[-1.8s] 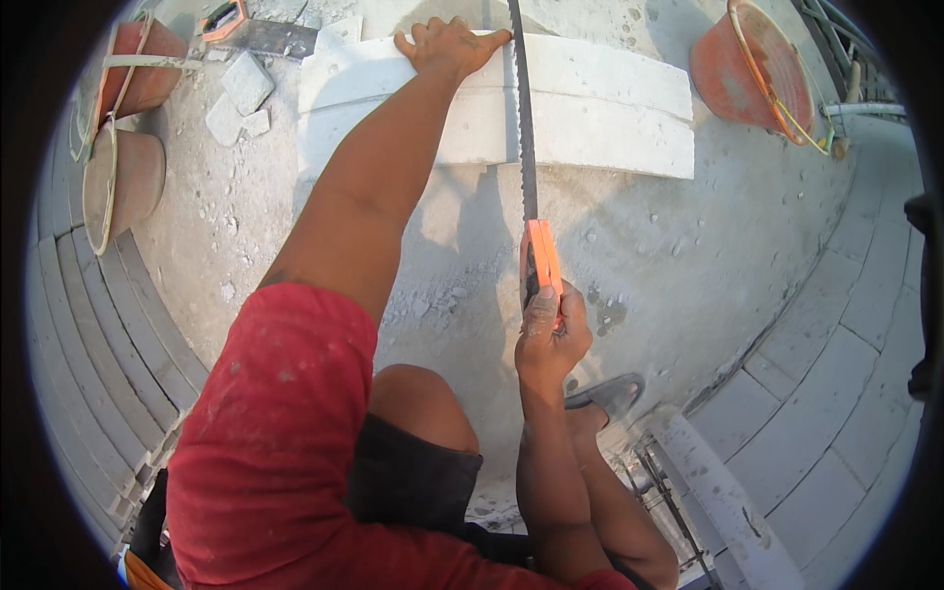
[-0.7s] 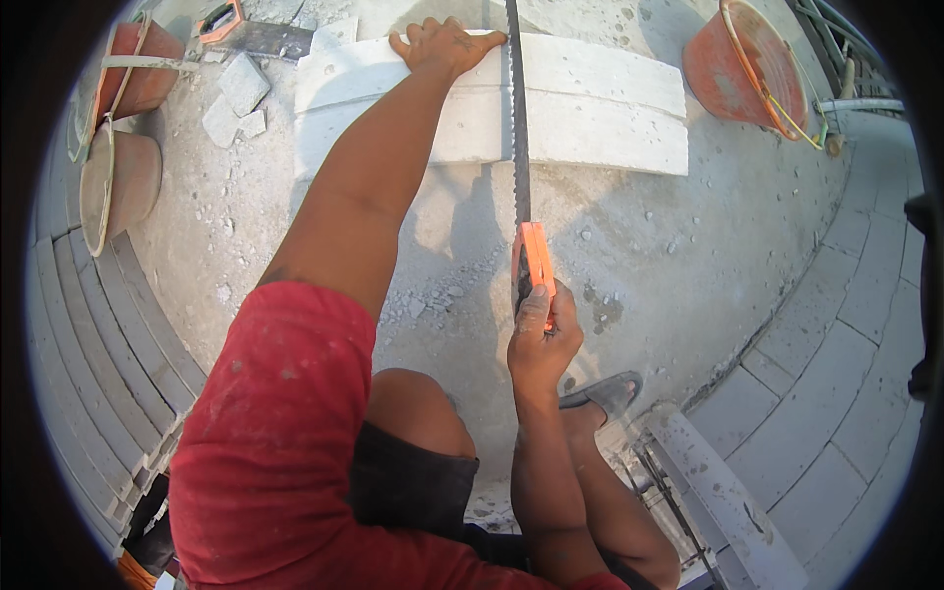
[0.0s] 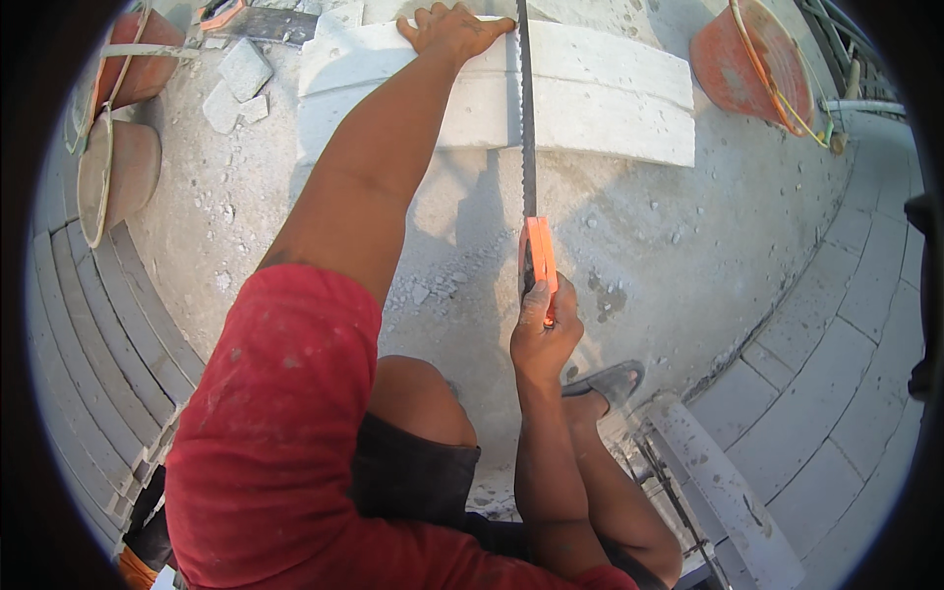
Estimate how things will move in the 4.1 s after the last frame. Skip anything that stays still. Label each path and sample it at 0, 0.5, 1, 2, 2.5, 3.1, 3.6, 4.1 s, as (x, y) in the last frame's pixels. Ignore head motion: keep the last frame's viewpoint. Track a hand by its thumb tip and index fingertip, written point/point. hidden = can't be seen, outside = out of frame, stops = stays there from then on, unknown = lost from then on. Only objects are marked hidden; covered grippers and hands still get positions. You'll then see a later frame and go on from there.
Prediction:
hand saw with orange handle and long coarse-toothed blade: (529, 178) (528, 198) (526, 223) (529, 132) (528, 159) (526, 215) (525, 208) (528, 168)
left hand: (506, 27)/(460, 6) (506, 28)/(460, 9) (505, 28)/(459, 8) (512, 31)/(465, 13) (505, 29)/(461, 10) (501, 23)/(461, 6) (473, 40)/(459, 12) (439, 75)/(427, 39)
right hand: (536, 283)/(543, 271) (536, 309)/(538, 297) (530, 344)/(533, 333) (537, 228)/(542, 232) (531, 255)/(538, 254) (528, 332)/(531, 323) (526, 320)/(529, 313) (529, 286)/(537, 262)

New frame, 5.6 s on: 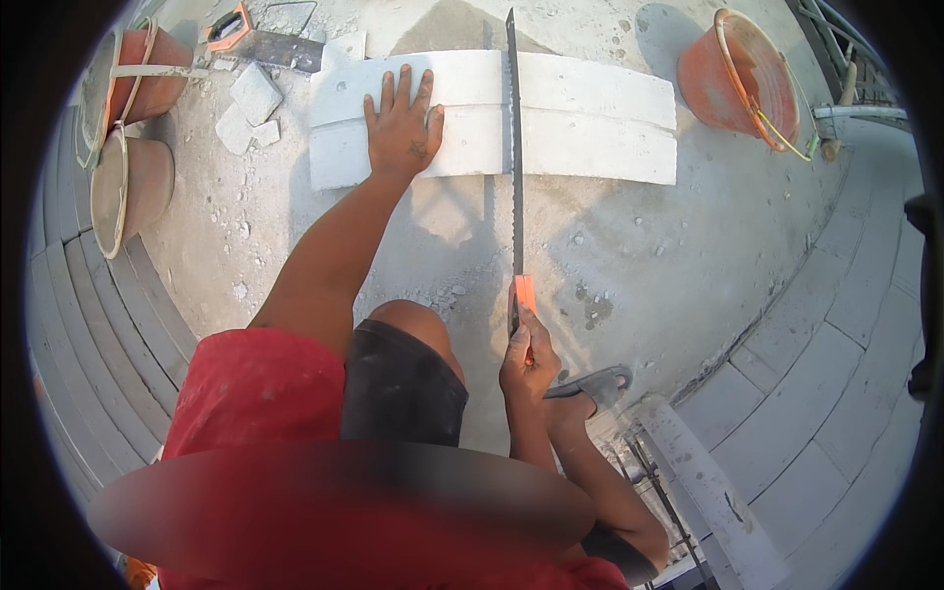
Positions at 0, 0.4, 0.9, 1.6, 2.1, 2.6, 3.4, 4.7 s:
hand saw with orange handle and long coarse-toothed blade: (518, 217) (517, 223) (520, 246) (522, 182) (518, 129) (517, 152) stops
right hand: (520, 306)/(528, 283) (521, 324)/(529, 302) (525, 337)/(528, 317) (531, 293)/(534, 273) (533, 225)/(533, 206) (524, 267)/(526, 250) (544, 257)/(544, 239) (545, 266)/(540, 249)

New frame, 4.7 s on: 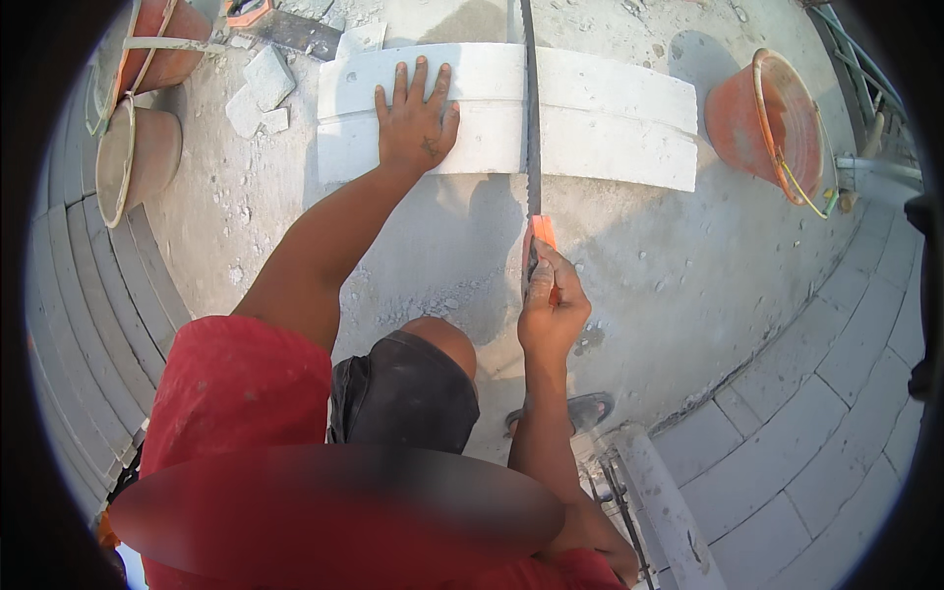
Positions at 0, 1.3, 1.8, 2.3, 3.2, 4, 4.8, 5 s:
hand saw with orange handle and long coarse-toothed blade: (534, 170) (538, 208) (537, 153) (538, 148) (516, 232) (520, 282) (529, 290) (532, 202)
large white aerated concrete block: (510, 108) (510, 108) (510, 108) (510, 108) (505, 160) (505, 150) (506, 143) (506, 141)
right hand: (540, 295)/(538, 277) (539, 321)/(538, 304) (550, 275)/(549, 259) (557, 271)/(554, 256) (516, 368)/(516, 351) (522, 383)/(522, 365) (529, 389)/(527, 372) (538, 329)/(535, 316)

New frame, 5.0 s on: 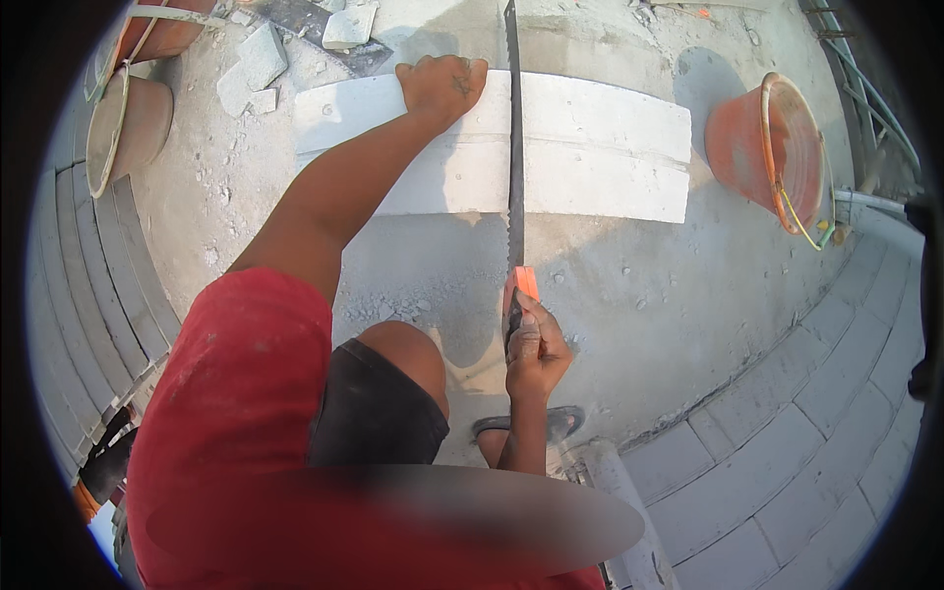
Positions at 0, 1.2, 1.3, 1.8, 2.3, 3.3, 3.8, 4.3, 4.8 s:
hand saw with orange handle and long coarse-toothed blade: (516, 206) (515, 262) (517, 204) (507, 211) (509, 213) (508, 283) (509, 243) (518, 190) (495, 294)
left hand: (482, 69)/(458, 88) (479, 63)/(458, 80) (478, 61)/(457, 79) (485, 67)/(460, 82) (485, 64)/(461, 76) (481, 61)/(458, 80) (484, 59)/(456, 76) (485, 53)/(459, 62) (483, 73)/(456, 88)
right hand: (511, 339)/(509, 325) (502, 396)/(503, 380) (511, 341)/(510, 326) (491, 346)/(492, 331) (497, 351)/(496, 338) (496, 395)/(494, 381) (498, 371)/(493, 358) (509, 334)/(514, 316) (476, 400)/(488, 403)

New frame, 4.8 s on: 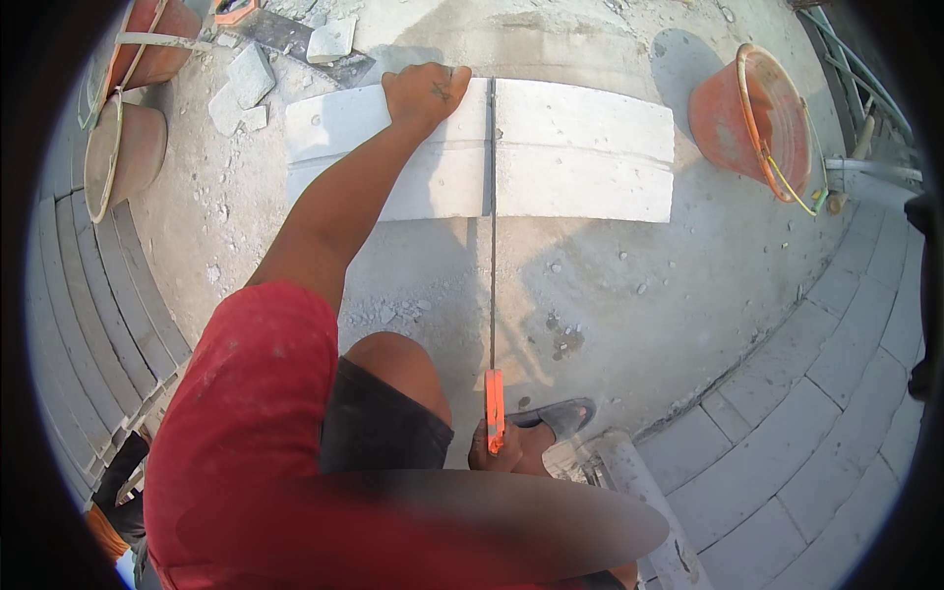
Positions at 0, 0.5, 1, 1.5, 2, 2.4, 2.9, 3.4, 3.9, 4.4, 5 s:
hand saw with orange handle and long coarse-toothed blade: (493, 288) (484, 235) (487, 251) (486, 246) (612, 325) (618, 362) (507, 317) (455, 258) (458, 333) (457, 229) (454, 252)
large white aerated concrete block: (482, 147) (476, 160) (481, 153) (479, 153) (485, 240) (496, 256) (460, 167) (452, 153) (454, 142) (455, 136) (458, 113)
left hand: (463, 73)/(439, 90) (472, 82)/(443, 100) (472, 78)/(445, 87) (441, 157)/(433, 89) (415, 273)/(418, 223) (413, 277)/(437, 198) (381, 184)/(406, 112) (387, 163)/(404, 105) (388, 150)/(404, 93) (382, 139)/(402, 90) (381, 106)/(402, 67)
right hand: (482, 395)/(494, 397) (465, 362)/(473, 363) (477, 377)/(487, 383) (467, 362)/(470, 368) (516, 405)/(517, 404) (533, 460)/(539, 461) (482, 454)/(498, 454) (451, 395)/(449, 392) (463, 487)/(459, 482) (458, 387)/(459, 391) (450, 405)/(454, 406)

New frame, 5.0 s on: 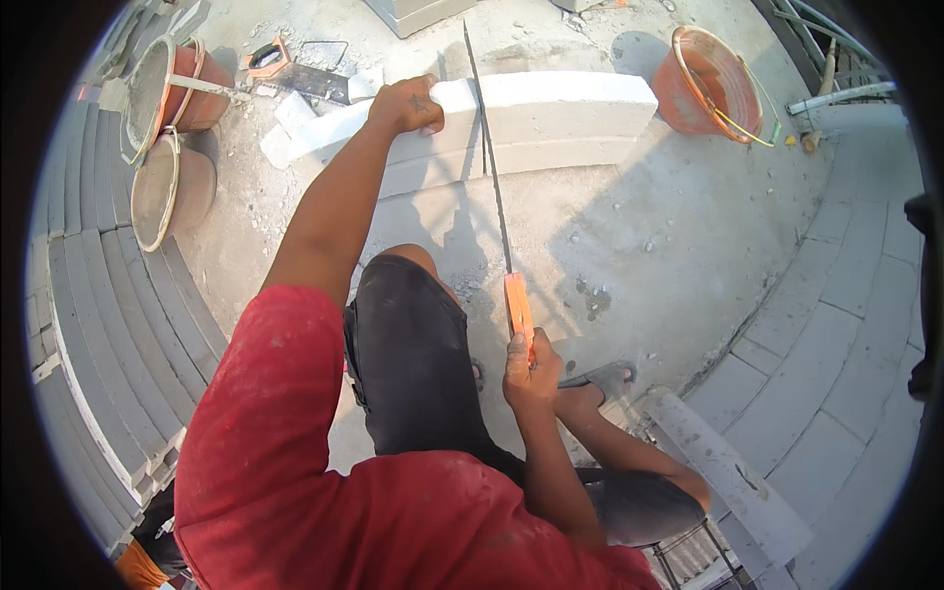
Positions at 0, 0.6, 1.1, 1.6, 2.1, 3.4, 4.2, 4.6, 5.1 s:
hand saw with orange handle and long coarse-toothed blade: (499, 214) (503, 232) (507, 245) (508, 255) (514, 260) (507, 175) (555, 328) (738, 367) (727, 249)
left hand: (425, 127)/(432, 99) (427, 121)/(430, 101) (422, 115)/(429, 88) (426, 117)/(431, 93) (421, 117)/(428, 90) (430, 144)/(433, 107) (424, 130)/(429, 92) (435, 142)/(437, 99) (437, 164)/(439, 116)
right hand: (513, 330)/(515, 340) (514, 352)/(517, 363) (527, 359)/(525, 371) (520, 373)/(521, 385) (524, 367)/(526, 379) (510, 251)/(512, 276) (587, 474)/(585, 484) (714, 567)/(692, 547) (754, 422)/(721, 433)

